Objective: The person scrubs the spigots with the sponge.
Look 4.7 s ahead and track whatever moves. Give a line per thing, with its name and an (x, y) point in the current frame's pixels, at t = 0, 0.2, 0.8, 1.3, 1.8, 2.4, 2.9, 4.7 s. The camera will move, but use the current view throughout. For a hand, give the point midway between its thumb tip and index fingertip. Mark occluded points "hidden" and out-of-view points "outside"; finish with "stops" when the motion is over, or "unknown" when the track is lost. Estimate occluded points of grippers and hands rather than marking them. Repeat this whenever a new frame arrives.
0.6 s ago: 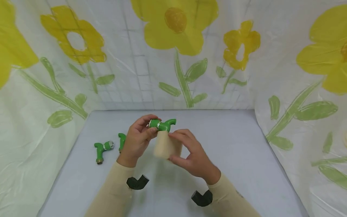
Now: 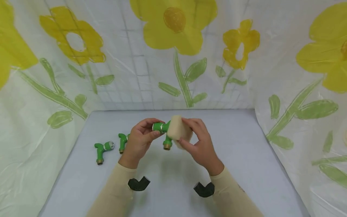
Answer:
green spigot with chrome knob: (165, 130) (166, 130) (164, 124) (176, 118) (180, 120) (165, 120) (169, 127) hidden
beige sponge: (178, 130) (179, 130) (171, 139) (171, 135) (169, 132) (175, 129) (181, 127) (176, 129)
left hand: (158, 126) (159, 127) (159, 127) (163, 131) (167, 131) (167, 132) (166, 133) (168, 138)

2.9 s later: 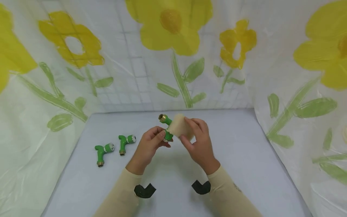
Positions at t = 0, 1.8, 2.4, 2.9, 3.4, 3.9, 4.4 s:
green spigot with chrome knob: (168, 128) hidden (167, 126) (165, 126) (163, 126) (165, 136) (158, 133)
beige sponge: (179, 127) (175, 129) (179, 135) (176, 136) (181, 135) (175, 140) (175, 145)
left hand: (165, 133) (167, 139) (160, 134) (159, 134) (159, 130) (163, 136) (157, 131)
right hand: (180, 129) (180, 128) (179, 135) (179, 136) (181, 137) (173, 140) (173, 142)

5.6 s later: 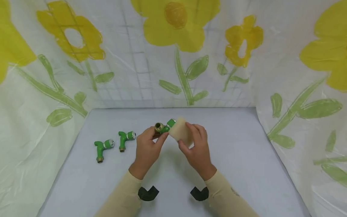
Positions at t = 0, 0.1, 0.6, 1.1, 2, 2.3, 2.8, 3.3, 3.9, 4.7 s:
green spigot with chrome knob: (165, 127) (165, 128) (163, 132) (163, 134) (162, 133) (161, 131) (162, 130) (162, 132) (157, 133) (161, 139)
beige sponge: (180, 131) (180, 132) (172, 137) (177, 133) (179, 133) (178, 135) (174, 137) (174, 139) (171, 143) (174, 147)
left hand: (166, 133) (166, 134) (160, 132) (159, 132) (161, 131) (159, 129) (160, 129) (160, 130) (158, 128) (161, 132)
right hand: (181, 132) (181, 131) (175, 136) (175, 137) (180, 134) (179, 135) (176, 137) (177, 139) (169, 140) (171, 147)

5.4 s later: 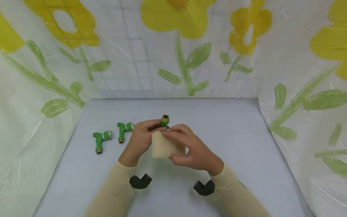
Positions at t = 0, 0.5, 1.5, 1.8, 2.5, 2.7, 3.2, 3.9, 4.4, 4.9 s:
green spigot with chrome knob: (165, 122) (156, 118) (158, 124) (158, 123) (155, 120) (160, 126) (157, 125) (155, 124) (144, 128) (143, 136)
beige sponge: (165, 145) (170, 134) (178, 127) (176, 125) (169, 133) (178, 121) (178, 125) (170, 129) (185, 122) (184, 123)
left hand: (162, 125) (157, 121) (156, 122) (158, 123) (156, 120) (158, 122) (156, 122) (155, 124) (137, 117) (139, 126)
right hand: (167, 143) (172, 133) (177, 129) (176, 129) (172, 131) (176, 126) (176, 128) (171, 130) (184, 123) (184, 125)

